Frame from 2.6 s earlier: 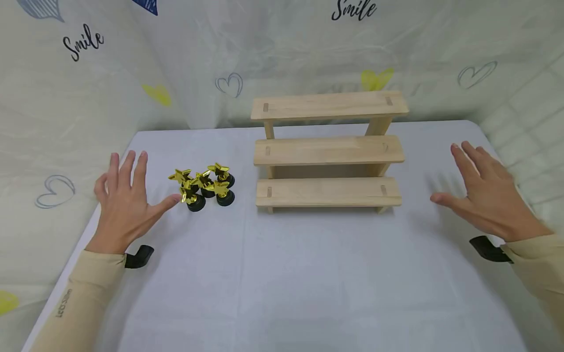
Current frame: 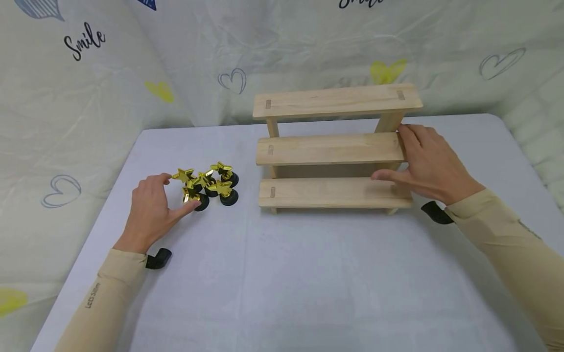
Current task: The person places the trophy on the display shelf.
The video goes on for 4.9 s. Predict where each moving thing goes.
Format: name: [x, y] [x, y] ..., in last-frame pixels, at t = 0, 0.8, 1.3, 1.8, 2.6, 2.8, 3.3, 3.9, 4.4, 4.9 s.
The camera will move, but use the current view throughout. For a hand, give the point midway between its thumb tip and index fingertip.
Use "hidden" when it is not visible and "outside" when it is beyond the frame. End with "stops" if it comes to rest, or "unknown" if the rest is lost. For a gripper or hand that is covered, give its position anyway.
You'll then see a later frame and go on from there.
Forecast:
gold star trophy with black base: [196, 198] [196, 198] [196, 198] [196, 198] [196, 198] [196, 198] [196, 198] [196, 199] [192, 200] [182, 197]
left hand: [190, 193] [192, 197] [196, 198] [198, 200] [200, 204] [201, 203] [203, 203] [203, 203] [199, 204] [190, 201]

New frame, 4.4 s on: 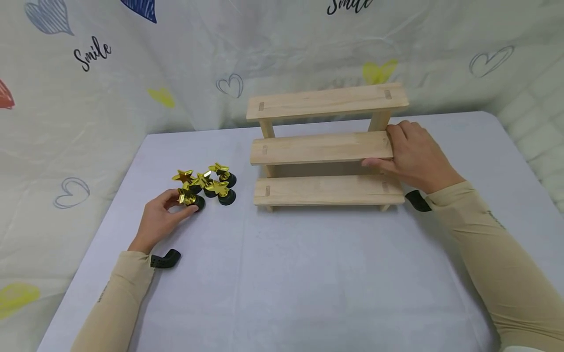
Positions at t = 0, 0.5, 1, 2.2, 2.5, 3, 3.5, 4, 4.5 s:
gold star trophy with black base: [191, 199] [182, 196] [181, 189] [206, 180] [221, 178] [249, 179] [274, 178] [300, 181] [330, 186]
left hand: [198, 203] [189, 200] [189, 196] [214, 187] [228, 186] [255, 184] [281, 183] [305, 186] [336, 192]

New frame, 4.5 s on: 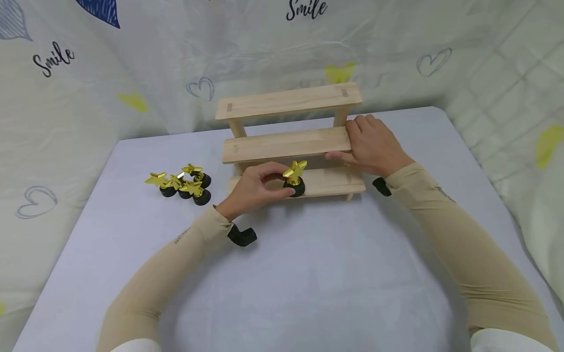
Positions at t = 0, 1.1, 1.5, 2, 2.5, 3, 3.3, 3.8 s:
gold star trophy with black base: [295, 179] [330, 177] [331, 176] [332, 176] [333, 176] [338, 177] stops
left hand: [301, 184] [336, 181] [337, 181] [337, 179] [339, 180] [344, 179] [345, 179] [330, 180]

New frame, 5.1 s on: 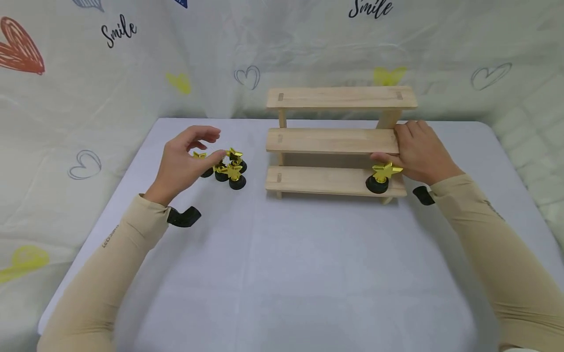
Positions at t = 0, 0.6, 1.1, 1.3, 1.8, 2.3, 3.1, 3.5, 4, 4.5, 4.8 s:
gold star trophy with black base: [204, 165] [204, 165] [204, 165] [204, 165] [204, 165] [204, 165] [203, 164] [201, 161] [199, 159] [191, 158] [187, 155]
left hand: [228, 143] [197, 149] [200, 157] [203, 159] [209, 162] [213, 166] [211, 168] [211, 166] [209, 164] [202, 162] [198, 159]

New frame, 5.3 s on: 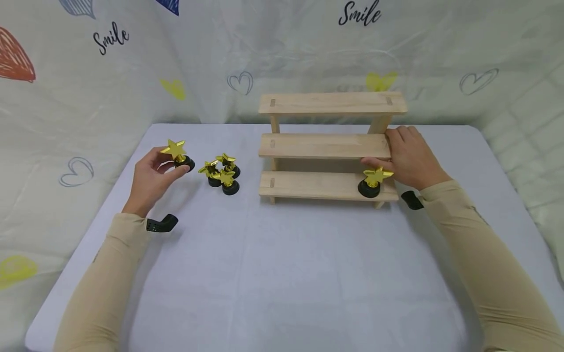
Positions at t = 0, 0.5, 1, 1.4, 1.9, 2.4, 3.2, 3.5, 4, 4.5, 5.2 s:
gold star trophy with black base: [179, 156] [184, 151] [193, 149] [199, 151] [221, 152] [244, 155] [270, 169] [276, 174] [282, 177] stops
left hand: [190, 159] [196, 154] [204, 152] [210, 154] [231, 155] [253, 159] [278, 173] [285, 177] [290, 181] [292, 182] [286, 182]

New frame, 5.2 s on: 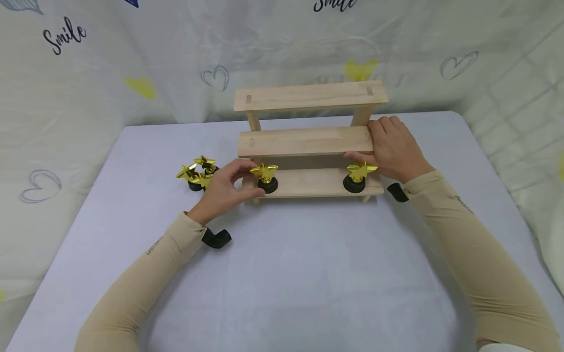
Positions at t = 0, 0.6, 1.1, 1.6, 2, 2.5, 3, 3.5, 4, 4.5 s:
left hand: [268, 181] [232, 170] [199, 162] [188, 162] [186, 164] [186, 166] [189, 167] [194, 170] [196, 171] [199, 175]

